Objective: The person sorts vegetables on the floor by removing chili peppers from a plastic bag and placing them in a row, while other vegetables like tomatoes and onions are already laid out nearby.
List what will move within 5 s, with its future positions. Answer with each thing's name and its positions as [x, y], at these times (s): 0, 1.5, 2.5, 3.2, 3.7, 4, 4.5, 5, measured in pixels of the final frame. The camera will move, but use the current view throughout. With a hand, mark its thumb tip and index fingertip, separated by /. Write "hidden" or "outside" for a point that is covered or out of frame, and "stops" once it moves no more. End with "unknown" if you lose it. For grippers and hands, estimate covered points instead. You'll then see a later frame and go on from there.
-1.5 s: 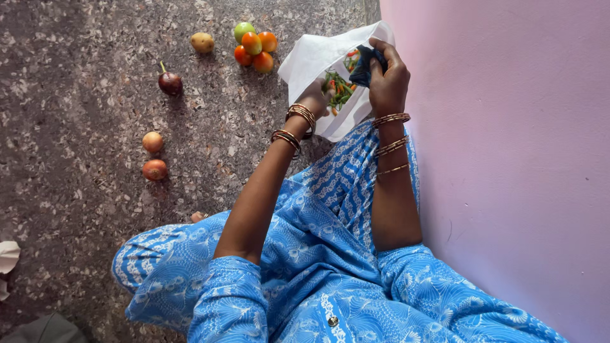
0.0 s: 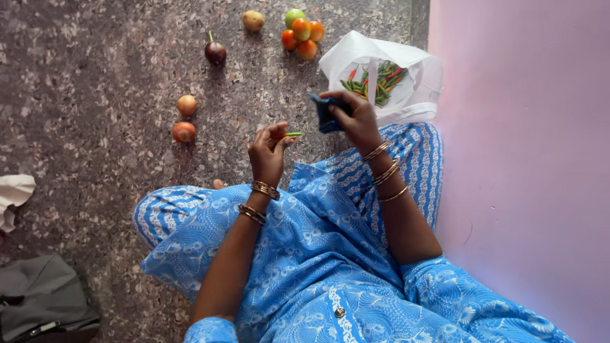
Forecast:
dark blue cloth: [328, 113] [291, 134] [292, 136] [293, 132] [292, 135] [298, 129] [294, 138] [294, 137]
red and green chili: [288, 134] [279, 117] [278, 114] [284, 111] [281, 112] [290, 120] [281, 112] [277, 113]
left hand: [289, 137]/[286, 125] [278, 121]/[279, 114] [278, 120]/[277, 112] [284, 122]/[283, 114] [282, 123]/[281, 114] [292, 129]/[290, 118] [283, 124]/[279, 112] [285, 128]/[271, 104]
right hand: [330, 108]/[322, 98] [290, 132]/[285, 124] [290, 131]/[285, 125] [295, 130]/[287, 121] [291, 132]/[284, 124] [295, 124]/[292, 117] [289, 131]/[286, 126] [287, 131]/[284, 125]

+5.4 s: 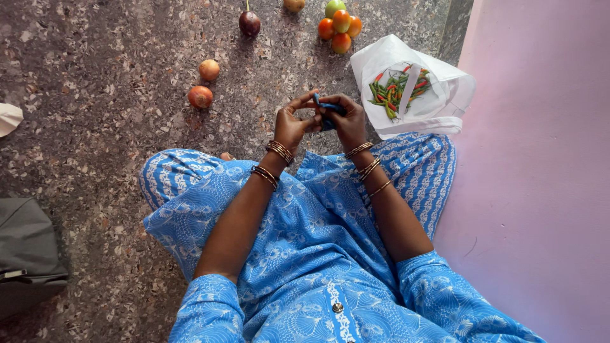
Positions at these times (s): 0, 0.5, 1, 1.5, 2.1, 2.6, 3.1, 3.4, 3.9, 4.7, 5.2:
red and green chili: [315, 103] [311, 94] [306, 92] [306, 92] [318, 103] [318, 102] [319, 107] [311, 96] [306, 95] [308, 100] [310, 100]
left hand: [320, 118]/[316, 90] [317, 111]/[311, 86] [310, 102]/[304, 79] [309, 100]/[304, 80] [324, 111]/[319, 86] [324, 113]/[318, 91] [323, 116]/[317, 96] [316, 108]/[309, 86] [316, 102]/[302, 91] [319, 104]/[309, 105] [319, 108]/[309, 108]

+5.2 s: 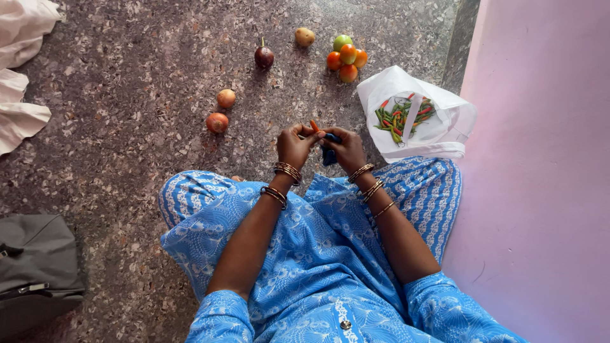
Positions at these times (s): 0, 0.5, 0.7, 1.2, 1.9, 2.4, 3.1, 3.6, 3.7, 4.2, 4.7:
dark blue cloth: [330, 151] [328, 152] [329, 151] [338, 149] [346, 146] [347, 144] [347, 143] [344, 144] [343, 143] [344, 137] [361, 129]
red and green chili: [315, 127] [314, 124] [309, 121] [283, 110] hidden hidden hidden hidden hidden [332, 82] [337, 80]
potato: [304, 36] [304, 36] [304, 36] [304, 36] [322, 37] [393, 37] [407, 44] stops
orange tomato: [334, 61] [334, 61] [334, 61] [334, 61] [334, 61] [334, 61] [334, 61] [318, 68] [314, 73] [340, 65] [341, 69]
red-orange tomato: [348, 54] [348, 54] [348, 54] [348, 54] [348, 54] [348, 54] [348, 54] [348, 54] [348, 54] [348, 54] [341, 181]
left hand: [323, 134]/[314, 134] [320, 131]/[312, 129] [314, 125]/[309, 123] [290, 109]/[285, 107] [323, 55]/[305, 39] [387, 59]/[382, 38] [376, 63]/[379, 51] [330, 67]/[317, 55] [325, 83]/[309, 68] [341, 83]/[325, 53] [332, 196]/[350, 195]
right hand: [322, 140]/[321, 133] [319, 140]/[320, 136] [317, 139]/[321, 139] [325, 136]/[329, 137] [334, 133]/[337, 136] [343, 137]/[341, 131] [338, 132]/[340, 133] [334, 131]/[337, 133] [333, 130]/[337, 131] [334, 125]/[337, 126] [358, 111]/[358, 115]

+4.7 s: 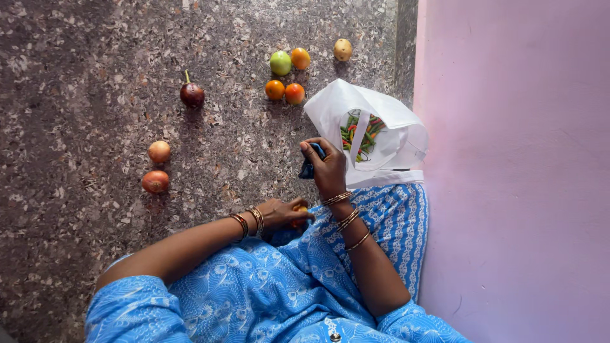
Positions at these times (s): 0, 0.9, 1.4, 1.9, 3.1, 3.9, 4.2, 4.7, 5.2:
dark blue cloth: [310, 162] [316, 148] [301, 134] [300, 135] [301, 136] [294, 149] [282, 164] [288, 195] [287, 209]
red and green chili: [279, 92] [289, 89] [280, 97] [205, 88] hidden [174, 89] [233, 150] [279, 170] [271, 180]
small purple eggplant: [192, 94] [192, 94] [192, 94] [194, 83] [233, 79] stops
pale orange onion: [159, 152] [159, 152] [159, 152] [159, 152] [186, 106] [187, 77] [179, 84] stops
reddish onion: [155, 181] [155, 181] [155, 181] [155, 181] hidden [172, 90] [169, 98] stops
red-orange tomato: [299, 215] [289, 76] [294, 76] stops
left hand: [295, 221]/[314, 217] [299, 89]/[291, 65] [287, 97]/[268, 76] [208, 84]/[179, 67] [182, 109]/[170, 98] [175, 87]/[162, 77] [228, 155]/[247, 154] [274, 177]/[275, 170] [274, 177]/[268, 173]
right hand: [303, 144]/[304, 146] [312, 133]/[310, 132] [303, 129]/[301, 119] [302, 129]/[304, 120] [303, 130]/[302, 121] [293, 143]/[294, 134] [282, 162]/[274, 151] [293, 182]/[282, 173] [278, 195]/[274, 179]

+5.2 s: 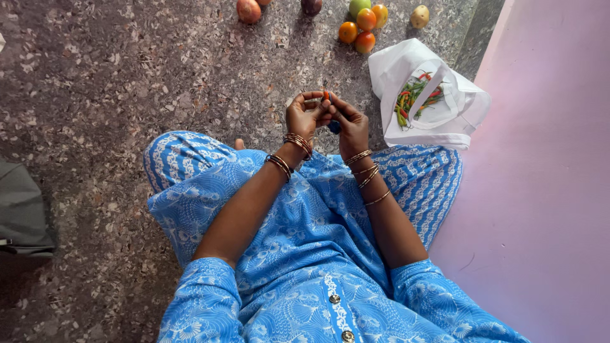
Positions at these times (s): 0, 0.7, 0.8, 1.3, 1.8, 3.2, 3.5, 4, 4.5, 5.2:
dark blue cloth: [334, 125] [327, 131] [327, 129] [345, 110] hidden [369, 113] [347, 117] [337, 112] [348, 113] [342, 119]
white bag of chilies: [427, 96] [427, 96] [427, 96] [427, 96] [422, 83] [416, 93] stops
red and green chili: [326, 97] [316, 103] [302, 95] [249, 102] [253, 110] stops
green chili: hidden hidden hidden hidden hidden [323, 113] [326, 106] [326, 104] [330, 105] [335, 108]
left hand: [327, 100]/[321, 97] [315, 91]/[309, 90] [306, 86]/[298, 84] [252, 101]/[247, 99] [409, 108]/[419, 104] [324, 116]/[322, 117] [326, 111]/[332, 105] [329, 108]/[325, 105] [337, 115]/[337, 107] [331, 114]/[330, 111]
right hand: [332, 107]/[331, 94] [319, 109]/[319, 120] [317, 112]/[319, 122] [328, 110]/[342, 116] [412, 106]/[416, 101] [379, 100]/[372, 104] [346, 109]/[344, 99] [338, 108]/[334, 94] [349, 105]/[350, 100] [340, 107]/[338, 99]

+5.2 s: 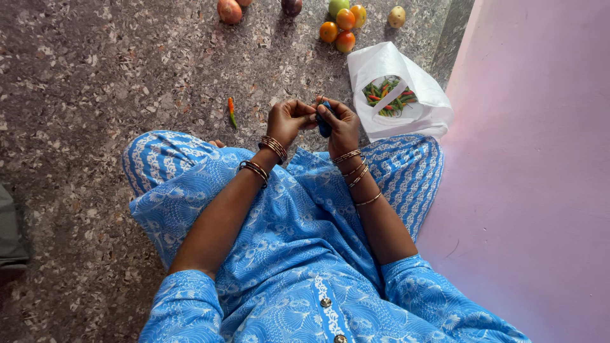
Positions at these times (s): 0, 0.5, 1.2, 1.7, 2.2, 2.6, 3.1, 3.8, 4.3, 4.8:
left hand: [314, 114]/[312, 111] [314, 112]/[312, 108] [320, 116]/[314, 107] [320, 118]/[315, 109] [317, 115]/[315, 108] [317, 111]/[315, 105] [309, 108]/[307, 98] [313, 115]/[312, 96] stops

